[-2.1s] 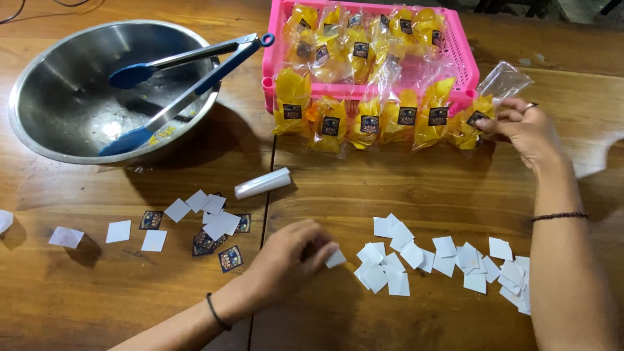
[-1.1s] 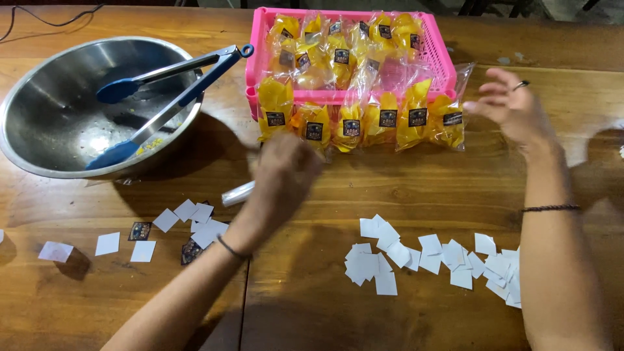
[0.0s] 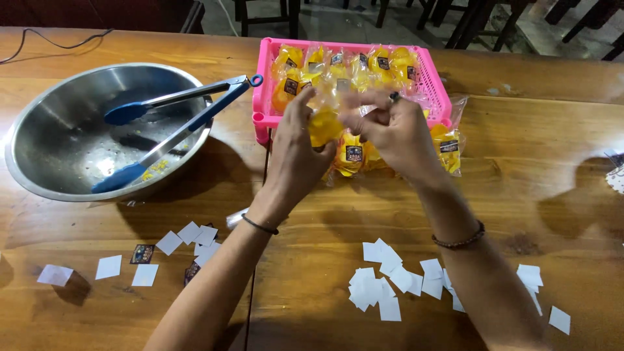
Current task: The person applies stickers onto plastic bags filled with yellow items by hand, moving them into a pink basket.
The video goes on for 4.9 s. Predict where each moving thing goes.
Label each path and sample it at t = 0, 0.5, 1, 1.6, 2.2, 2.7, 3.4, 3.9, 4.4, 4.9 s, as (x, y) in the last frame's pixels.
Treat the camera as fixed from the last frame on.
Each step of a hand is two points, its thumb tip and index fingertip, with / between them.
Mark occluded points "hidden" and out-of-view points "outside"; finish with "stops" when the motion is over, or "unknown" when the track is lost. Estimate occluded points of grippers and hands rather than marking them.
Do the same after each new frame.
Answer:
labeled bag of yellow chips: (325, 125) (335, 138) (315, 143) (425, 21) (396, 80) (391, 87) hidden hidden (387, 86) (387, 86)
labeled bag of yellow chips: (316, 154) (316, 154) (316, 154) (316, 154) (315, 150) (317, 151) (325, 141) (331, 135) (315, 120) (323, 116)
left hand: (333, 140)/(313, 90) (356, 154)/(334, 102) (300, 99)/(302, 122) (311, 116)/(301, 123) (329, 159)/(300, 147) (325, 168)/(306, 146) (334, 166)/(327, 128) (336, 164)/(327, 82) (311, 153)/(305, 114) (328, 156)/(317, 115)
right hand: (341, 119)/(349, 87) (359, 96)/(375, 102) (323, 156)/(311, 131) (410, 44)/(424, 26) (400, 92)/(409, 85) (395, 91)/(408, 82) (330, 105)/(333, 104) (344, 110)/(341, 88) (310, 139)/(313, 104) (325, 129)/(341, 122)

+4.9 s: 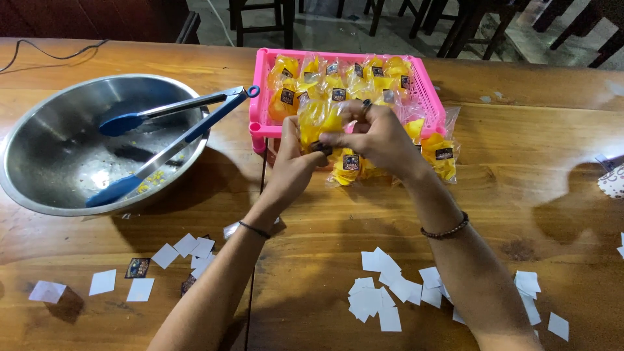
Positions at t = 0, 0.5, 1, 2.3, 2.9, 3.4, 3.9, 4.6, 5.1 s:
labeled bag of yellow chips: (320, 127) (425, 75) (403, 93) stops
labeled bag of yellow chips: (348, 165) (348, 165) (346, 158) (340, 169) (334, 170) stops
left hand: (326, 166)/(314, 125) (348, 177)/(330, 148) (352, 186)/(336, 148) (357, 186)/(342, 149) (346, 190)/(336, 151) (348, 185)/(331, 149) (351, 180)/(328, 151) (358, 182)/(328, 165) (350, 177)/(339, 156)
right hand: (323, 139)/(338, 132) (420, 74)/(433, 72) (407, 100)/(413, 96) (341, 149)/(335, 132) (342, 157)/(332, 140) (330, 162)/(327, 112) (328, 138)/(331, 135) (329, 146)/(330, 140) (318, 146)/(319, 140)

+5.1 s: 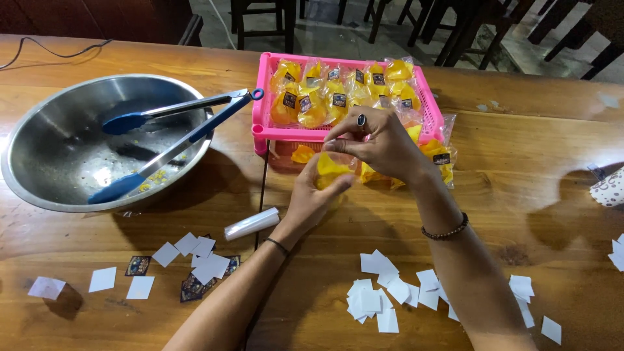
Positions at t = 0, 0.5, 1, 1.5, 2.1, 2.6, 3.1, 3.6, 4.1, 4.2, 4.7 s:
labeled bag of yellow chips: (333, 170) (344, 172) (342, 175) (321, 163) (287, 108) (279, 108) (294, 111) stops
labeled bag of yellow chips: (372, 174) (372, 174) (372, 174) (372, 174) (372, 174) (372, 174) (372, 174) (372, 174) (372, 174) (377, 156) (372, 152)
left hand: (351, 178)/(340, 157) (353, 196)/(346, 162) (362, 192)/(333, 149) (345, 179)/(315, 158) (340, 189)/(332, 173) (348, 184)/(350, 167) (381, 232)/(389, 226) (389, 234)/(398, 224) (357, 200)/(362, 190) (353, 197)/(357, 187) (357, 190)/(343, 167)
right hand: (321, 146)/(322, 141) (329, 122)/(337, 134) (324, 133)/(321, 133) (326, 179)/(320, 155) (290, 114)/(292, 97) (278, 101)/(296, 82) (304, 27)/(305, 25) (382, 98)/(386, 82) (376, 117)/(377, 113) (381, 113)/(380, 108) (372, 122)/(373, 124)

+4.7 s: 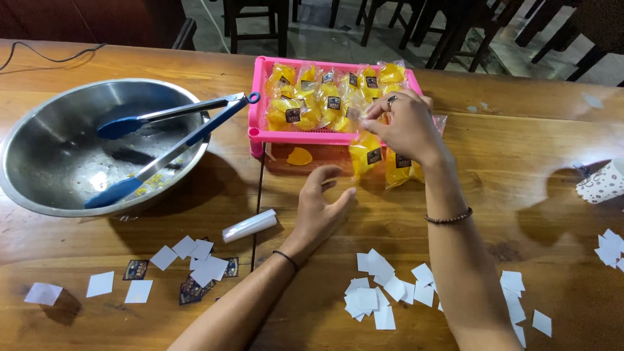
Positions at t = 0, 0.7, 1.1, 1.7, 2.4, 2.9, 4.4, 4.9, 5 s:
labeled bag of yellow chips: (368, 154) (331, 182) (333, 181) (336, 181) (335, 178) (321, 176) (314, 115) stops
left hand: (354, 191)/(339, 169) (348, 199)/(329, 158) (346, 200)/(329, 163) (347, 201)/(332, 170) (349, 190)/(325, 154) (302, 162)/(306, 177) (322, 169)/(319, 178) stops
right hand: (367, 125)/(368, 127) (339, 172)/(340, 159) (342, 170)/(347, 145) (336, 156)/(326, 131) (319, 157)/(311, 144) (311, 197)/(320, 184) (313, 133)/(323, 98) (369, 101)/(376, 82) (392, 98)/(400, 85)

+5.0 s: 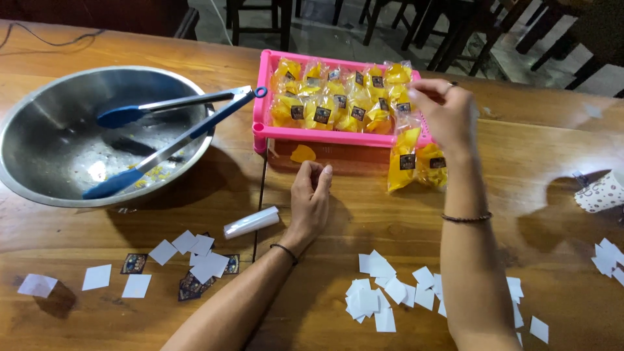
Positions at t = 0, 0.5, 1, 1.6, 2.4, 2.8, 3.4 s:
labeled bag of yellow chips: (404, 161) (414, 164) (346, 187) (347, 183) (335, 181) (337, 181) (341, 182)
left hand: (327, 165)/(326, 175) (334, 169)/(330, 177) (365, 195)/(339, 159) (359, 194)/(335, 167) (356, 191)/(332, 162) (355, 185)/(333, 168) (360, 194)/(327, 153)
right hand: (402, 96)/(409, 83) (398, 136)/(399, 130) (340, 173)/(350, 164) (350, 156)/(355, 149) (332, 173)/(333, 113) (332, 172)/(330, 160) (332, 155)/(329, 153)

